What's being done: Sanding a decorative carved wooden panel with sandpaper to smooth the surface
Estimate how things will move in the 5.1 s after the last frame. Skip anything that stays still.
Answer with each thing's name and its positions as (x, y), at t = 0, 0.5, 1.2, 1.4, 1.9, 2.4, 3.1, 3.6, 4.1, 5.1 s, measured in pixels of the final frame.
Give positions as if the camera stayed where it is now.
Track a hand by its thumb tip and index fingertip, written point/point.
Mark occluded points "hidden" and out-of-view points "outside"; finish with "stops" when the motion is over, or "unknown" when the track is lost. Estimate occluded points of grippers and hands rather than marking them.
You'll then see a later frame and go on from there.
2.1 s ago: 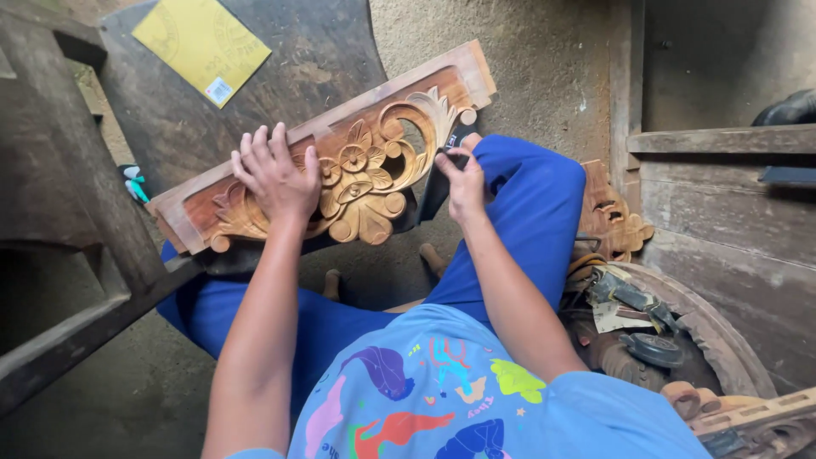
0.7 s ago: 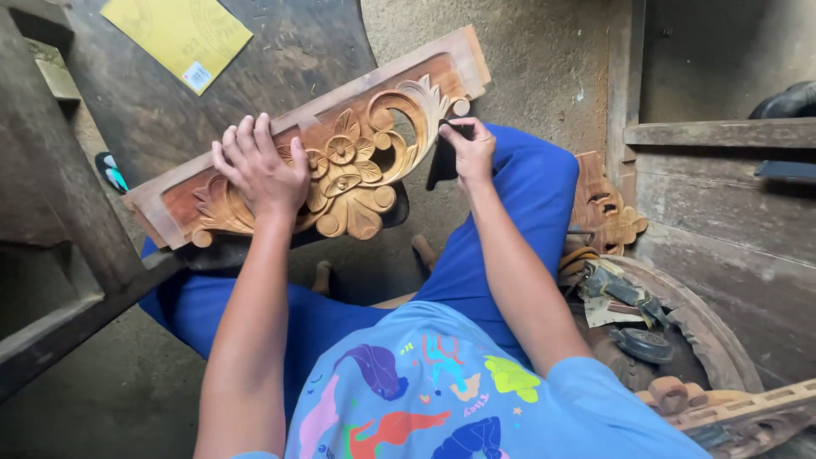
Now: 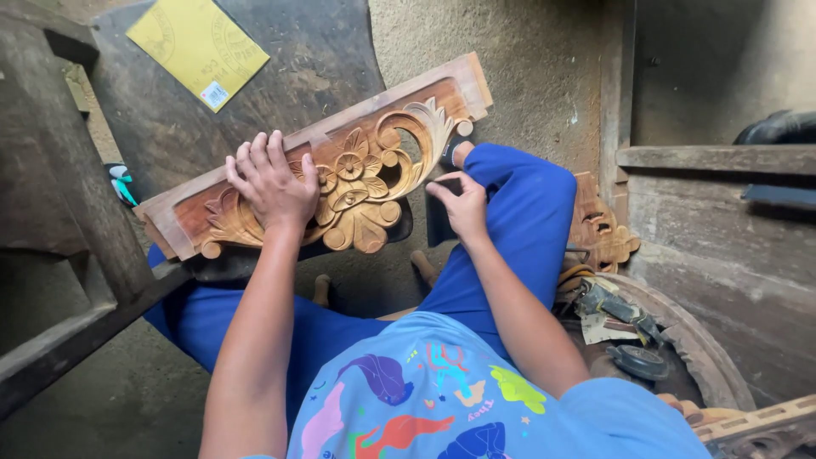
folded dark sandpaper piece: (440, 213) (423, 215) (426, 195) (424, 204) (429, 236) (430, 207) (429, 202) (424, 228) (423, 202) (411, 218)
right hand: (427, 185)/(437, 180) (404, 177)/(420, 179) (422, 158)/(439, 165) (414, 170)/(430, 174) (420, 205)/(430, 203) (429, 170)/(437, 167) (428, 163)/(441, 169) (424, 188)/(430, 187) (430, 163)/(441, 165) (416, 174)/(428, 181)

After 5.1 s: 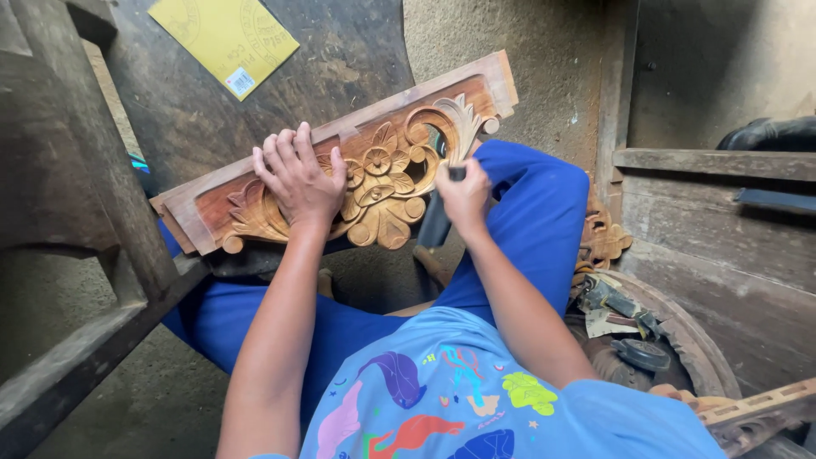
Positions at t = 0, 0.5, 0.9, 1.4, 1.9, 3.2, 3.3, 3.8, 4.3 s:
folded dark sandpaper piece: (437, 212) (450, 229) (451, 209) (472, 169) (458, 108) (469, 161) (466, 163) (479, 209) (466, 194)
left hand: (335, 152)/(304, 126) (335, 150)/(304, 124) (336, 149)/(305, 124) (336, 150)/(305, 125) (335, 151)/(306, 124) (337, 152)/(307, 125) (337, 152)/(307, 124) (336, 150)/(307, 123) (334, 134)/(317, 110)
right hand: (444, 167)/(456, 175) (448, 193)/(453, 191) (446, 173)/(455, 169) (452, 147)/(468, 140) (441, 121)/(459, 110) (449, 120)/(466, 124) (452, 124)/(472, 127) (477, 169)/(483, 174) (464, 159)/(468, 154)

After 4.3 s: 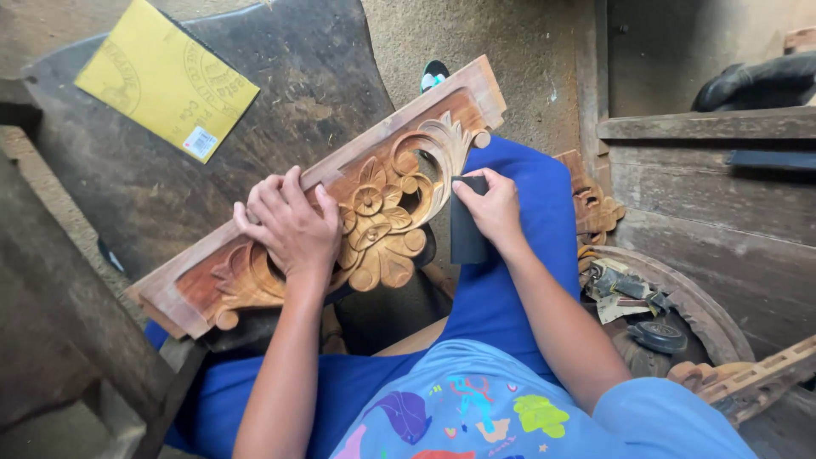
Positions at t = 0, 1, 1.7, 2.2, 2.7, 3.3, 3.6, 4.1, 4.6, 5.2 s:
folded dark sandpaper piece: (467, 222) (451, 200) (458, 194) (431, 146) (474, 99) (506, 68) (468, 99) (422, 81) (457, 88) (476, 92)
right hand: (459, 186)/(463, 180) (444, 155)/(450, 154) (441, 158)/(449, 157) (425, 146)/(428, 135) (407, 139)/(406, 138) (436, 116)/(429, 112) (390, 146)/(401, 140) (376, 157)/(392, 156) (390, 144)/(400, 143) (404, 136)/(411, 134)

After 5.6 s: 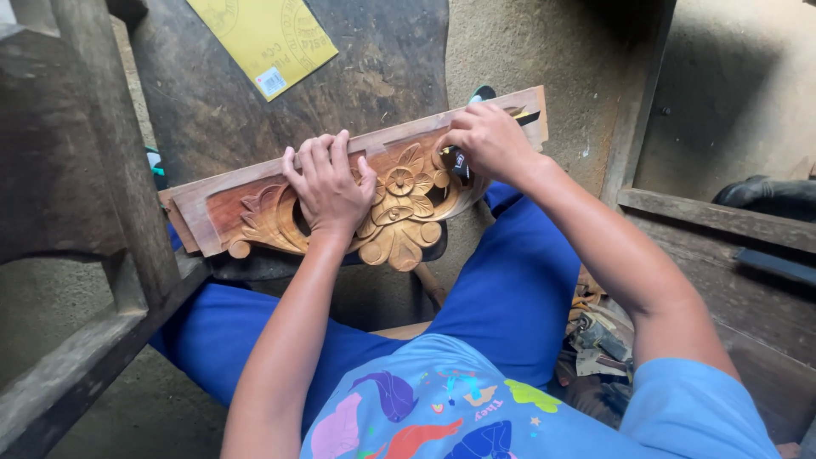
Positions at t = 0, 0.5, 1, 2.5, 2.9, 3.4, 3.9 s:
carved wooden floral panel: (385, 180) (385, 179) (386, 179) (388, 183) (373, 204) (328, 204) (331, 208)
folded dark sandpaper piece: (523, 117) (509, 107) (506, 107) (473, 125) (512, 174) (488, 239) (420, 219)
left hand: (360, 165)/(344, 136) (360, 163)/(343, 133) (360, 165)/(344, 136) (361, 164)/(345, 138) (319, 240)/(276, 228) (266, 185)/(220, 176) (265, 185)/(217, 175)
right hand: (454, 142)/(451, 146) (440, 144)/(449, 149) (439, 143)/(449, 148) (462, 135)/(480, 117) (495, 155)/(510, 144) (482, 228)/(491, 226) (412, 218)/(423, 215)

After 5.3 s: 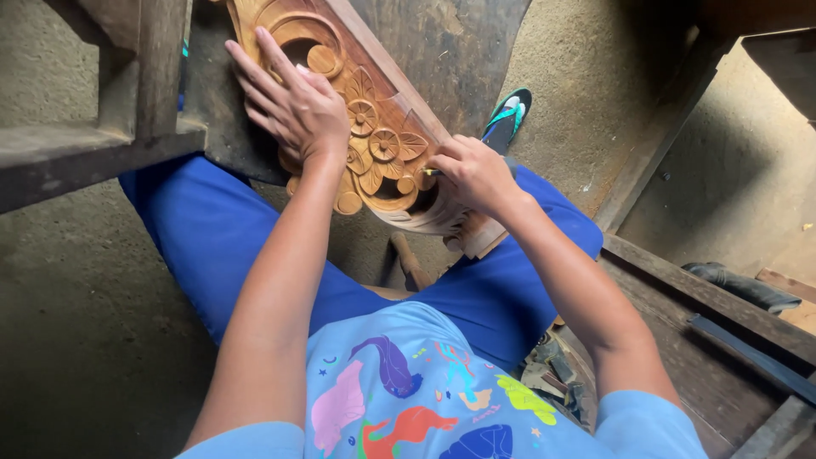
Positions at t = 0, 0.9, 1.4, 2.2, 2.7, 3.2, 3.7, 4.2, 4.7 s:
folded dark sandpaper piece: (432, 173) (466, 212) (454, 217) (463, 215) (460, 225) (457, 238) (437, 176) (433, 206) (432, 203)
right hand: (442, 174)/(430, 165) (447, 184)/(468, 189) (444, 182)/(462, 192) (449, 191)/(459, 159) (453, 186)/(468, 195) (457, 198)/(459, 196) (446, 170)/(448, 173) (417, 171)/(426, 171) (419, 165)/(436, 169)

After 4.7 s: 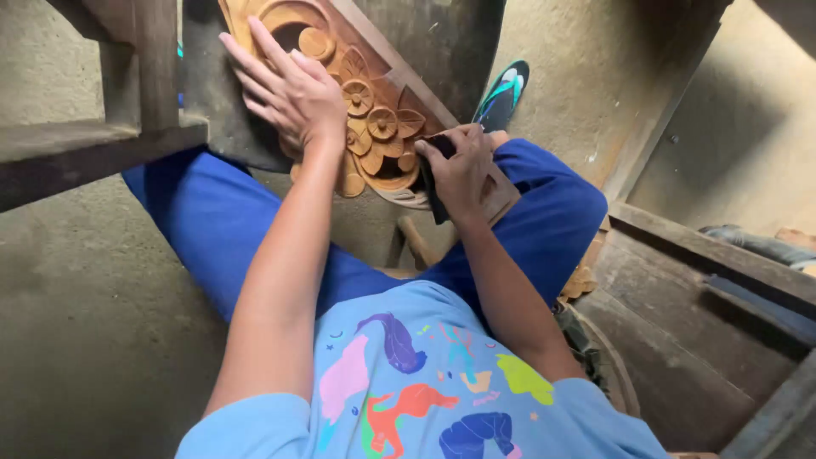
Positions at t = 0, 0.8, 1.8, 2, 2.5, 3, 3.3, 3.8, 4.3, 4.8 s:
folded dark sandpaper piece: (435, 179) (430, 183) (428, 189) (430, 188) (433, 184) (459, 191) (440, 192) (434, 189) (436, 197) (450, 197)
right hand: (418, 142)/(435, 144) (416, 152)/(423, 148) (409, 148)/(428, 156) (409, 147)/(427, 153) (413, 143)/(419, 134) (440, 153)/(449, 145) (434, 150)/(440, 153) (429, 146)/(436, 147) (428, 159)/(440, 162) (443, 155)/(448, 155)

